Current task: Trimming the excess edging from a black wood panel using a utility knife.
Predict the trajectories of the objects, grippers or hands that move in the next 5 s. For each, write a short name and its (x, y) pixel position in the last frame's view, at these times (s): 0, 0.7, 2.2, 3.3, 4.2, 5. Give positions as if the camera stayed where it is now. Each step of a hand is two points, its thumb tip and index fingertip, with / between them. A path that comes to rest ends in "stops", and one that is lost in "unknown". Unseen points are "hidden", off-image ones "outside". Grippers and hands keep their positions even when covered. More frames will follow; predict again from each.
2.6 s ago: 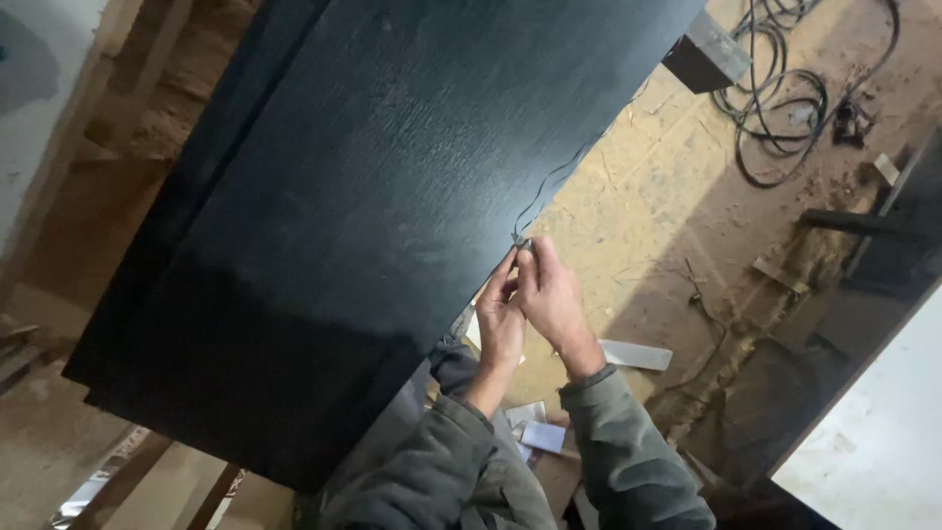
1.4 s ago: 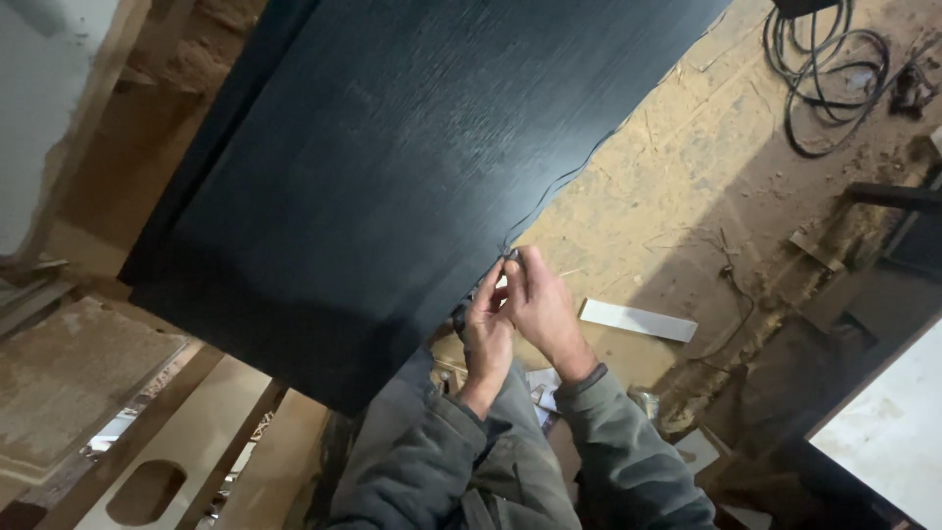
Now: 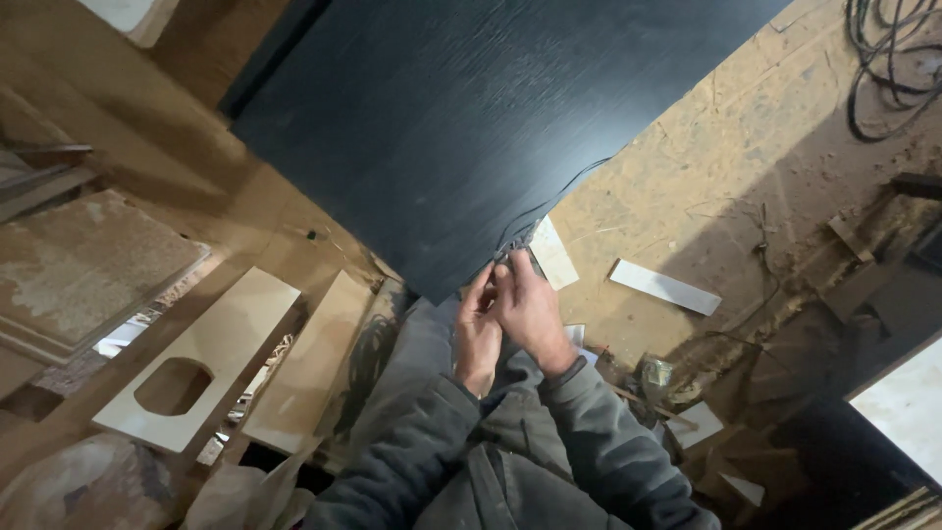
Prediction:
silver utility knife: (515, 261) (462, 298) (581, 316) (906, 177) outside outside
left hand: (504, 293)/(495, 266) (471, 324)/(460, 294) (551, 304)/(540, 243) (829, 85)/(834, 56) outside outside
right hand: (499, 270)/(506, 256) (456, 303)/(465, 298) (580, 315)/(569, 322) (924, 156)/(894, 161) outside outside

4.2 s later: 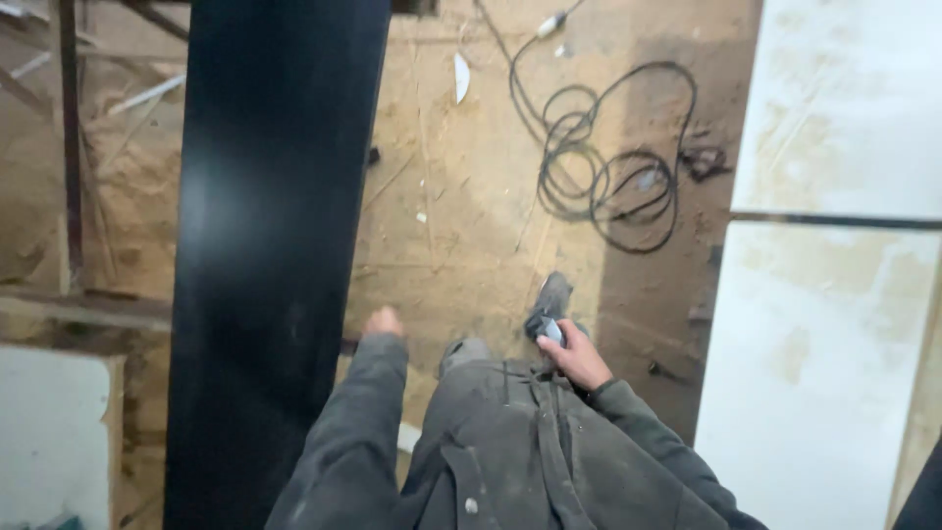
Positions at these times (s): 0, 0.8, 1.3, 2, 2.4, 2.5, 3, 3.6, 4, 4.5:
long black wood panel: (272, 236) (272, 236) (272, 236) (272, 236) (309, 99) (308, 99) (338, 118) (359, 113) (376, 76) (402, 75)
silver utility knife: (555, 334) (548, 139) (500, 55) (449, 98) (424, 106) (419, 105) (456, 111) (467, 121) (469, 128) (474, 149)
left hand: (395, 314)/(393, 314) (466, 301)/(455, 290) (458, 198)/(448, 197) (247, 152)/(226, 156) (235, 146)/(204, 156) (235, 144)/(210, 154) (267, 151)/(243, 162) (280, 155)/(257, 166) (269, 152)/(268, 177) (283, 172)/(278, 197)
right hand: (541, 337)/(548, 331) (528, 150)/(539, 137) (477, 55)/(482, 69) (420, 57)/(418, 82) (402, 57)/(407, 77) (397, 56)/(399, 79) (431, 62)/(435, 86) (444, 71)/(449, 94) (452, 74)/(452, 107) (462, 99)/(455, 126)

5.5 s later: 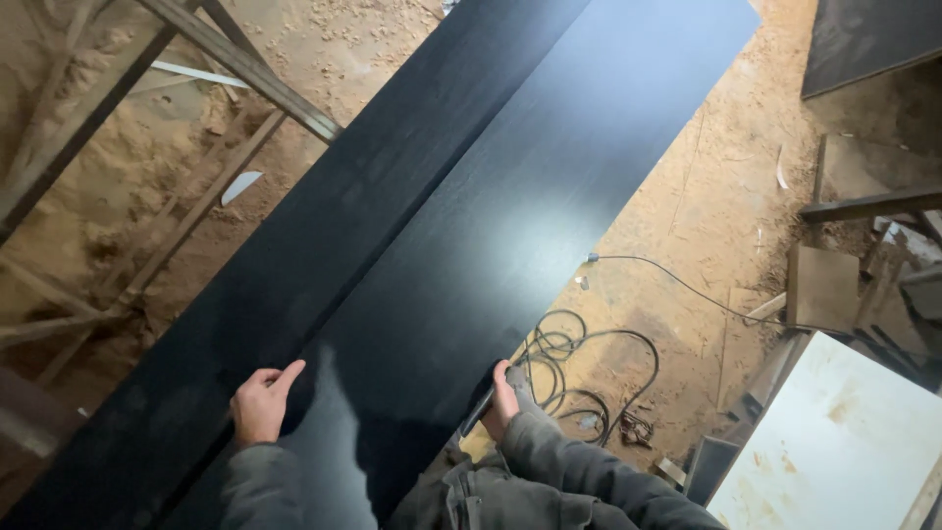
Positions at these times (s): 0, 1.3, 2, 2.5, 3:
long black wood panel: (449, 317) (351, 400) (412, 368) (427, 345) (502, 371)
silver utility knife: (480, 408) (274, 265) stops
left hand: (297, 364)/(280, 374) (291, 370)/(280, 381) (299, 370)/(285, 378) (304, 367)/(289, 385) (343, 419)/(315, 444)
right hand: (503, 360)/(474, 365) (274, 285)/(227, 271) (503, 364)/(476, 377) (488, 369)/(454, 370) (563, 383)/(519, 376)

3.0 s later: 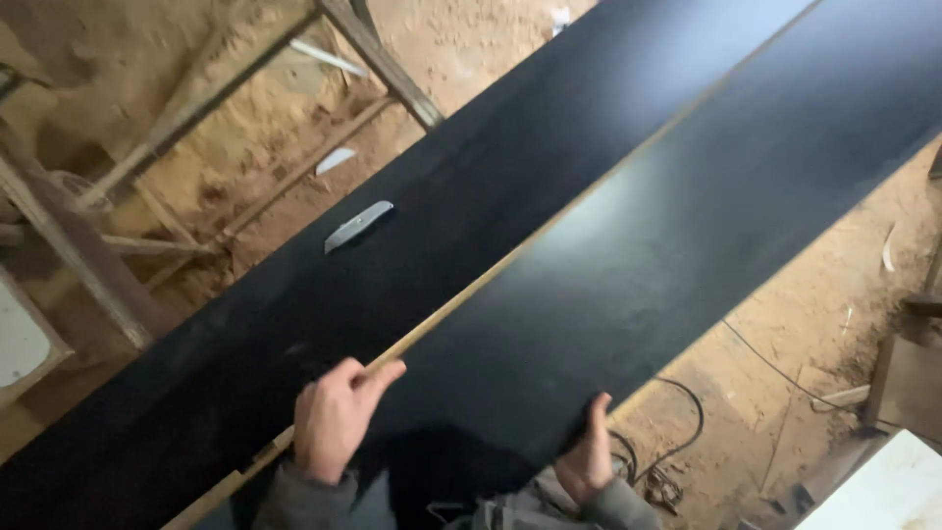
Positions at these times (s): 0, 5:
long black wood panel: (552, 361) (556, 454)
right hand: (609, 392)/(562, 378) outside

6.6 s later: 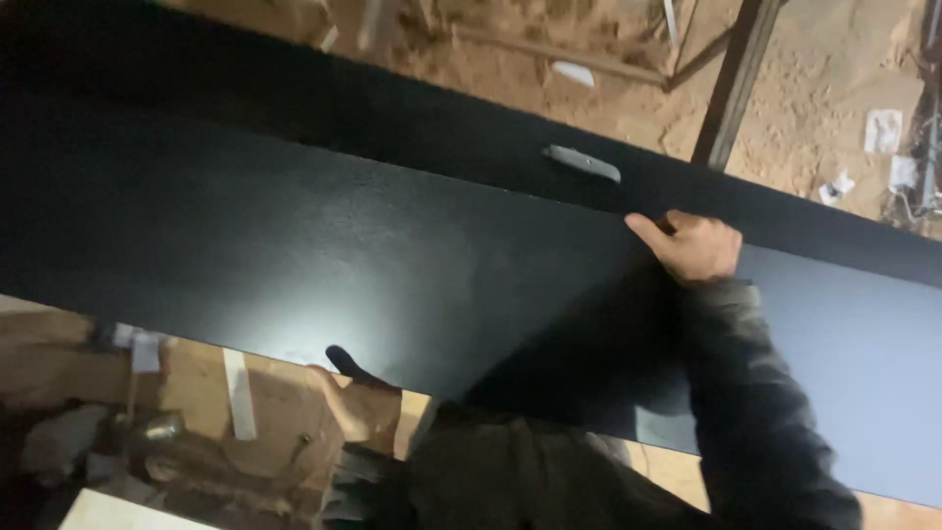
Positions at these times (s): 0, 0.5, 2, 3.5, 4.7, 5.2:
long black wood panel: (456, 294) (464, 302) (505, 298) (481, 224) (729, 275) (729, 275)
silver utility knife: (583, 163) (583, 163) (583, 163) (659, 286) (741, 490) outside
left hand: (306, 376)/(357, 334) (380, 359)/(417, 339) (399, 302)/(420, 302) (395, 250)/(421, 251) (510, 263)/(522, 284) (652, 341)/(643, 354)
right hand: (632, 228)/(672, 244) (653, 265)/(678, 275) (650, 230)/(652, 236) (645, 296)/(671, 293) (725, 489)/(734, 496) outside

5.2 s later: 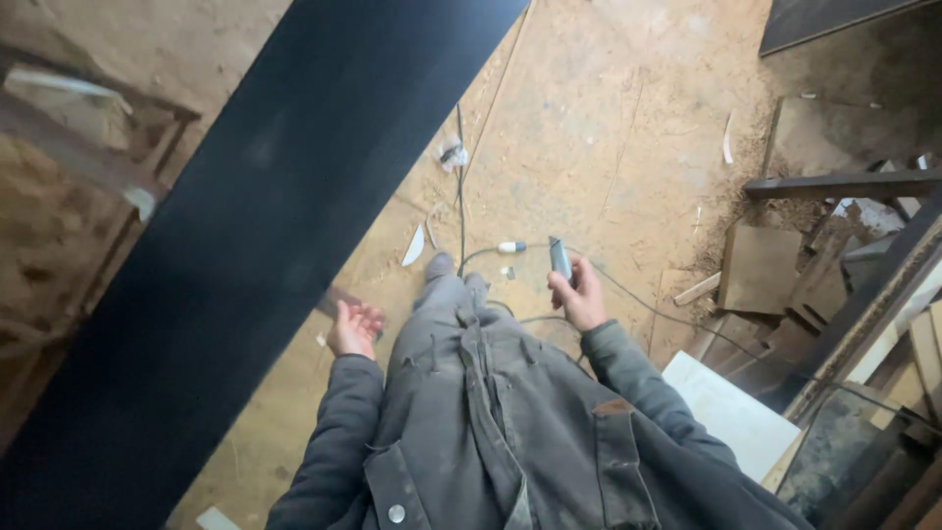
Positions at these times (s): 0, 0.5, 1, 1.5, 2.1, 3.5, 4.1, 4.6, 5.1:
silver utility knife: (561, 265) (575, 181) (598, 68) outside outside outside outside outside outside
left hand: (335, 302)/(352, 307) (453, 176)/(426, 143) (490, 118)/(472, 65) (549, 49)/outside outside outside outside outside outside
right hand: (551, 273)/(558, 267) (573, 187)/(571, 185) (598, 58)/(593, 62) outside outside outside outside outside outside

